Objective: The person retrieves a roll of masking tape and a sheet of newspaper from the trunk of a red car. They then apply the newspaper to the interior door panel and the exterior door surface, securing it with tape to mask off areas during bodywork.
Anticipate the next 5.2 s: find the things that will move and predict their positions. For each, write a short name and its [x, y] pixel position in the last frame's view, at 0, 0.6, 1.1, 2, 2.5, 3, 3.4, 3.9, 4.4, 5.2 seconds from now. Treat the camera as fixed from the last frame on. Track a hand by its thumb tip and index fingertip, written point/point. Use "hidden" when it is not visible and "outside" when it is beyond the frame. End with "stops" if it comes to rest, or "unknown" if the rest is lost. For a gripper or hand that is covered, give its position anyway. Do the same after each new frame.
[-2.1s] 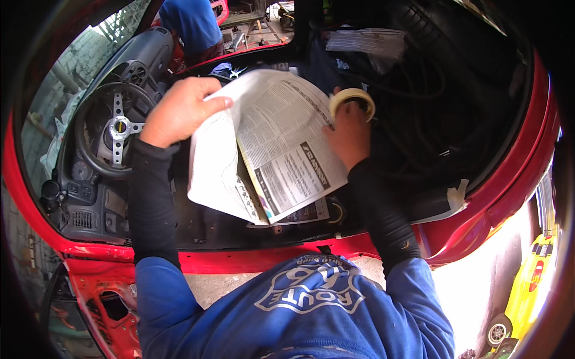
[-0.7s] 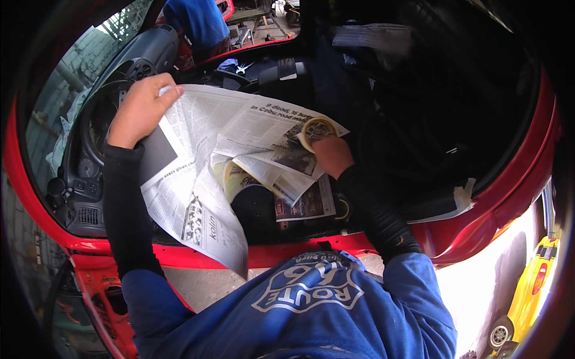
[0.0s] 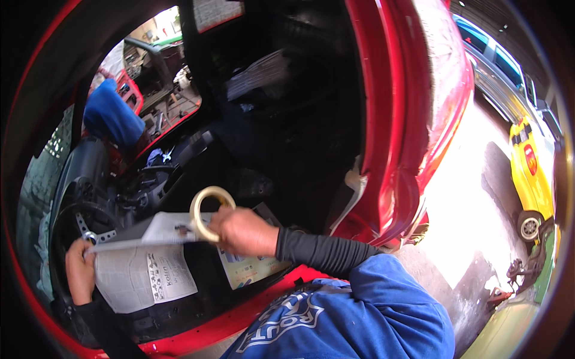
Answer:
roll of masking tape: [212, 214] [363, 282] [481, 235] [495, 103] [499, 113] [488, 95] [486, 93] [486, 96] [487, 99] [503, 156]
newspaper sheet with '9 dead, 16 hurt' headline: [148, 260] [217, 287] [365, 296] [429, 175] [425, 176] [421, 169] [418, 168] [419, 170] [415, 173] [434, 179]
left hand: [88, 255]/[87, 251] [136, 302]/[130, 291] [503, 283]/[505, 278] [481, 175]/[484, 167] [476, 181]/[481, 171] [472, 159]/[476, 149] [467, 163]/[473, 147] [466, 171]/[474, 152] [470, 182]/[478, 164] [472, 177]/[478, 159]
right hand: [216, 241]/[215, 233] [373, 316]/[367, 304] [481, 253]/[480, 247] [489, 113]/[489, 110] [493, 120]/[492, 113] [484, 102]/[482, 100] [482, 100]/[480, 99] [482, 101]/[480, 100] [482, 103]/[480, 100] [508, 169]/[506, 163]

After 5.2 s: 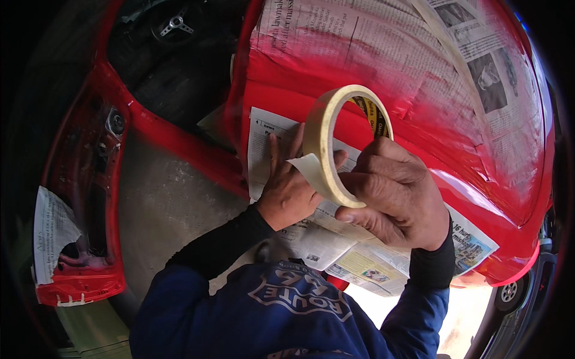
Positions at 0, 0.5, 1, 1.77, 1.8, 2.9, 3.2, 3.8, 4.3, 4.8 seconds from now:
roll of masking tape: [349, 145] [312, 126] [320, 189] [334, 149] [334, 149] hidden hidden hidden hidden [504, 253]
newspaper sheet with '9 dead, 16 hurt' headline: [359, 235] [352, 217] stops
left hand: [327, 189]/[344, 154] [262, 159]/[250, 123] [246, 131]/[249, 129] [249, 106]/[248, 113] [249, 106]/[248, 113] [290, 133]/[258, 99] [320, 147]/[283, 105] [329, 146]/[307, 108] [329, 148]/[310, 109] [434, 215]/[451, 181]
right hand: [348, 217]/[354, 190] [330, 169]/[311, 152] [324, 231]/[336, 215] [357, 175]/[345, 152] [357, 175]/[345, 151] [439, 201]/[419, 163] [439, 215]/[430, 191] [449, 211]/[440, 193] [444, 207]/[435, 186] [493, 263]/[498, 261]

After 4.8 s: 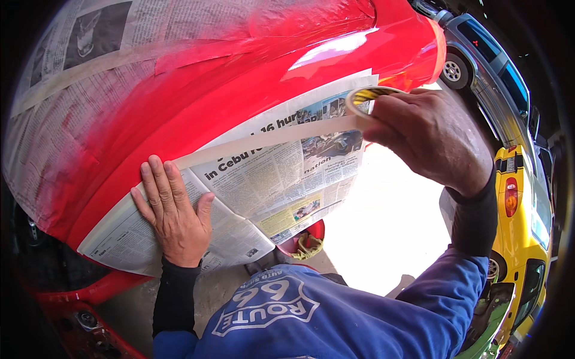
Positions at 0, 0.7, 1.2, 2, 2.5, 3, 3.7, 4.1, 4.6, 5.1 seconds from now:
roll of masking tape: [375, 104] hidden hidden [500, 305] [77, 347] [88, 299] [66, 272] [55, 260] [49, 249] [55, 234]
newspaper sheet with metro page and colour adverts: [114, 244] [114, 244] [114, 244] [114, 244] [114, 244] [114, 244] [109, 236] [115, 235] [118, 233] [96, 228]
left hand: [211, 193]/[165, 160] [254, 181]/[227, 134] [386, 106]/[391, 64] [329, 284]/[327, 264] unknown
right hand: [366, 143]/[379, 124] [398, 67]/[402, 65] [398, 68]/[408, 67] [488, 299]/[490, 278] [91, 355]/[86, 346] [93, 312]/[95, 311] [66, 283]/[70, 282] [54, 269]/[58, 265] [48, 256]/[52, 250] [53, 241]/[60, 236]

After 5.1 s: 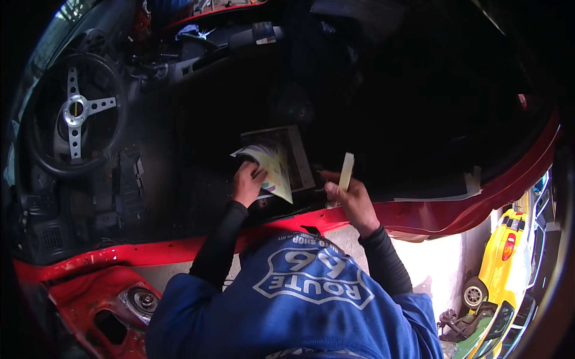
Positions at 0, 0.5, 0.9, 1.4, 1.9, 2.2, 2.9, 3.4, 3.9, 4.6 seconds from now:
roll of masking tape: [345, 173] [322, 151] [343, 158] [336, 152] [350, 164] [361, 173] [323, 157] [377, 122] [410, 97] [297, 127]
newspaper sheet with metro page and colour adverts: [268, 169] [291, 170] [314, 195] [304, 156] [308, 173] [307, 173] [255, 159] [307, 145] [323, 144] [273, 129]
left hand: [260, 178]/[255, 177] [301, 212]/[302, 207] [299, 206]/[297, 204] [322, 202]/[326, 195] [251, 147]/[243, 138] [237, 152]/[232, 147] [261, 155]/[258, 161] [257, 147]/[250, 139] [221, 149]/[226, 138] [262, 136]/[266, 125]
right hand: [325, 188]/[322, 178] [290, 170]/[306, 151] [316, 171]/[331, 161] [319, 165]/[320, 163] [354, 196]/[343, 179] [353, 196]/[342, 180] [283, 197]/[301, 149] [341, 136]/[342, 136] [379, 100]/[378, 98] [256, 160]/[280, 111]

